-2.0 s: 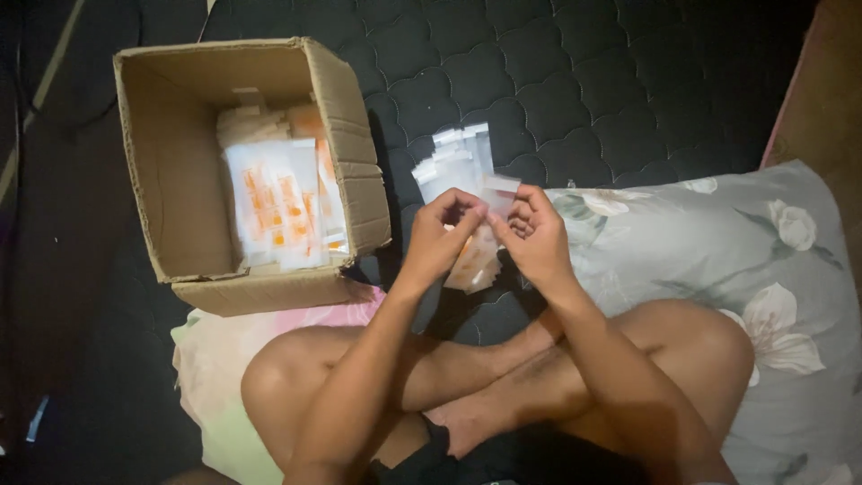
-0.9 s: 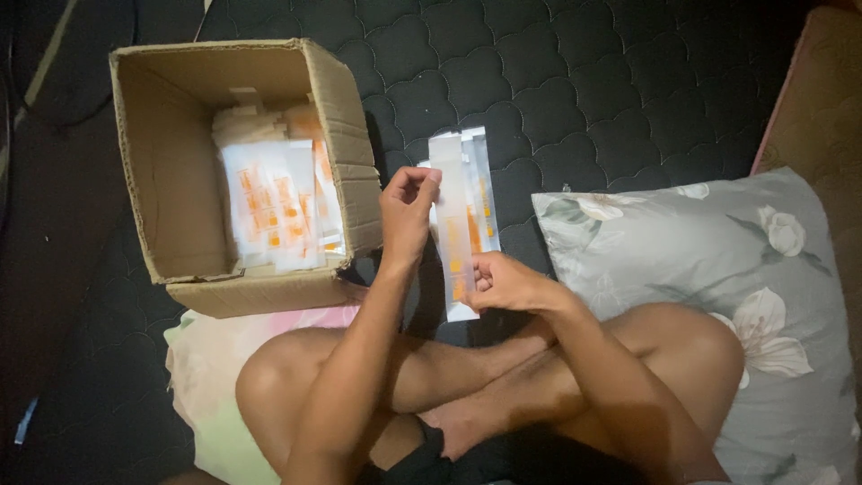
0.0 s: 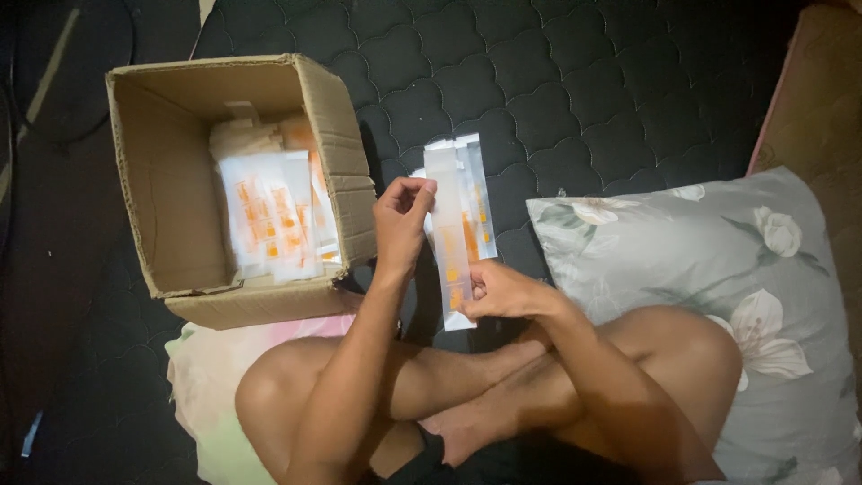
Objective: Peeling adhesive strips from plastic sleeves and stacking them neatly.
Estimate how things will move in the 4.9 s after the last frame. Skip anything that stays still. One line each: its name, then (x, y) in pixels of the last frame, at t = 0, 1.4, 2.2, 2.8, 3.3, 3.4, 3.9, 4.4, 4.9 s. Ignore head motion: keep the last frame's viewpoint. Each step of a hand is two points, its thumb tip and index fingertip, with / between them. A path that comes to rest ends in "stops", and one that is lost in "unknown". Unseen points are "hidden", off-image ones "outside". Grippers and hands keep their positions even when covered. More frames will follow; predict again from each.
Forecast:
translucent plastic sleeve with orange print: (451, 238) (512, 213) (470, 192) (472, 188) (473, 188) (472, 188) (521, 227) (490, 262) (433, 232)
left hand: (433, 185)/(433, 185) (469, 220)/(469, 210) (394, 190)/(398, 189) (393, 184)/(389, 182) (392, 183)/(388, 182) (393, 184)/(390, 182) (457, 264)/(457, 257) (480, 241)/(480, 231) (408, 171)/(403, 171)
right hand: (456, 316)/(457, 305) (482, 223)/(487, 230) (554, 184)/(556, 181) (559, 183)/(559, 181) (557, 182)/(558, 181) (559, 183)/(558, 180) (579, 170)/(576, 167) (484, 220)/(486, 214) (453, 279)/(452, 263)

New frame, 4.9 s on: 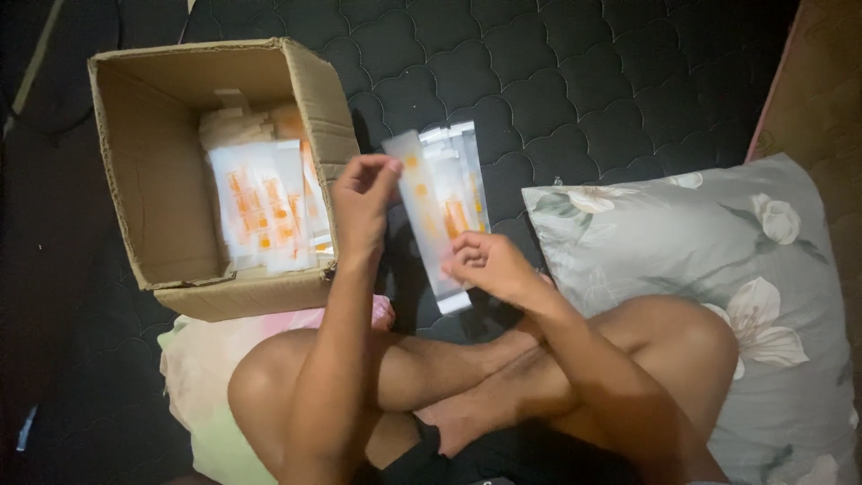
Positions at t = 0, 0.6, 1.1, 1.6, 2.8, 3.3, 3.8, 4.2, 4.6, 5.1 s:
translucent plastic sleeve with orange print: (427, 222) (439, 225) (447, 231) (450, 233) (488, 217) (457, 220) (439, 207) (440, 209) (442, 210) (445, 229)
left hand: (401, 160)/(395, 160) (415, 161)/(409, 159) (427, 165)/(421, 162) (430, 166)/(423, 161) (464, 226)/(473, 200) (444, 186)/(444, 182) (430, 174)/(427, 171) (429, 174)/(427, 173) (431, 176)/(428, 175) (425, 197)/(421, 193)
right hand: (448, 270)/(447, 254) (462, 297)/(462, 291) (458, 302)/(458, 299) (464, 305)/(462, 301) (523, 201)/(492, 201) (468, 237)/(458, 232) (456, 292)/(450, 298) (459, 295)/(454, 300) (459, 296)/(454, 301) (455, 285)/(457, 289)

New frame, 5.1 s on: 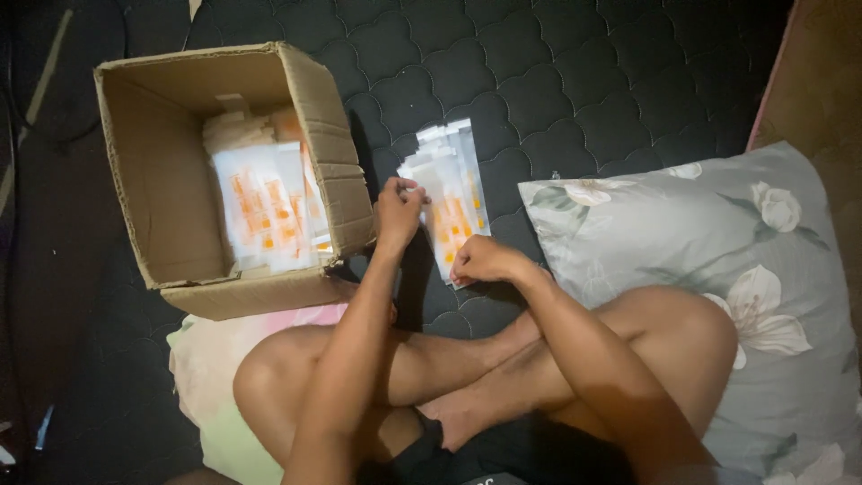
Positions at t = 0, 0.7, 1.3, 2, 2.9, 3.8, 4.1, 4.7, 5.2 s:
translucent plastic sleeve with orange print: hidden hidden (260, 232) (266, 206) (422, 191) (432, 201) (433, 196) (449, 190) (441, 186)
left hand: (422, 190)/(418, 187) (384, 189)/(373, 165) (264, 227)/(249, 216) (273, 241)/(276, 239) (346, 226)/(342, 215) (350, 218)/(351, 204) (355, 217)/(354, 206) (376, 205)/(378, 201) (367, 189)/(372, 188)
right hand: (454, 277)/(456, 282) (431, 242)/(442, 232) (243, 227)/(240, 208) (293, 222)/(298, 221) (456, 169)/(463, 159) (478, 181)/(484, 178) (492, 168)/(494, 173) (520, 168)/(519, 161) (514, 169)/(513, 164)

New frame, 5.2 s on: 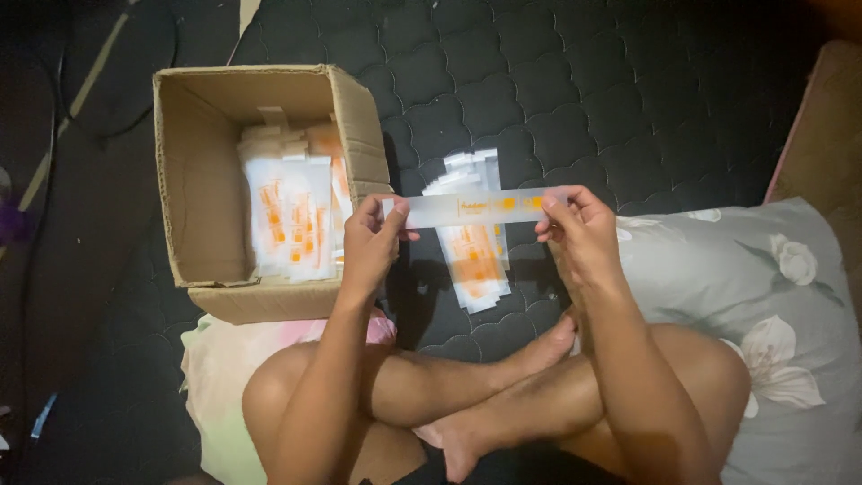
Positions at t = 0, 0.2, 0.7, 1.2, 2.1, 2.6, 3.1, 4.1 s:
translucent plastic sleeve with orange print: (474, 207) (475, 207) (481, 206) (500, 247) (456, 255) (459, 259) (459, 258) (453, 232)
left hand: (403, 204)/(407, 204) (404, 201)/(406, 201) (409, 208)/(410, 205) (484, 255)/(487, 236) (440, 200)/(440, 200) (444, 201)/(442, 200) (445, 199)/(443, 201) (414, 192)/(414, 190)
right hand: (547, 197)/(545, 192) (547, 198)/(545, 193) (551, 195)/(549, 191) (511, 219)/(513, 205) (458, 297)/(454, 272) (456, 303)/(448, 282) (456, 303)/(448, 280) (484, 269)/(482, 262)

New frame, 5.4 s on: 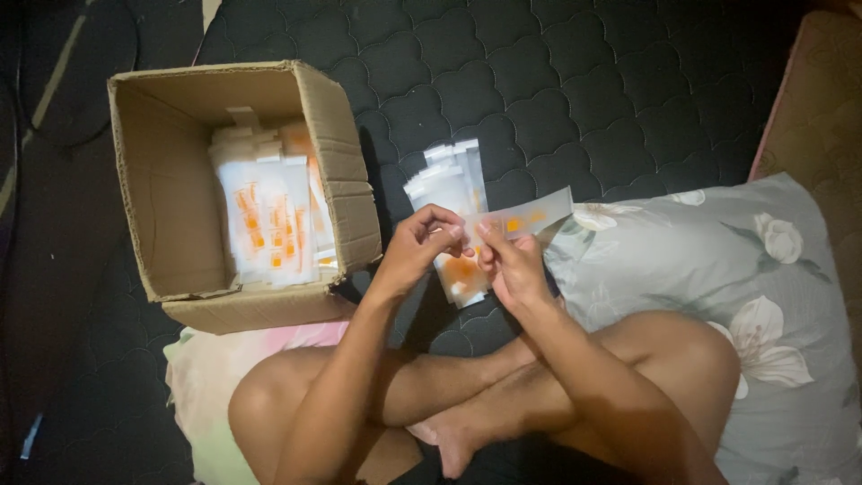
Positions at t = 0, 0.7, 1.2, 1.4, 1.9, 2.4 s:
translucent plastic sleeve with orange print: (512, 221) (480, 188) (482, 189) (482, 189) (483, 190) (500, 191)
left hand: (463, 231)/(464, 220) (391, 197)/(389, 194) (390, 194)/(390, 191) (389, 193)/(389, 189) (391, 191)/(390, 189) (402, 208)/(407, 205)
right hand: (480, 231)/(488, 239) (533, 188)/(538, 192) (536, 193)/(544, 194) (535, 193)/(541, 195) (535, 193)/(542, 195) (550, 189)/(560, 188)

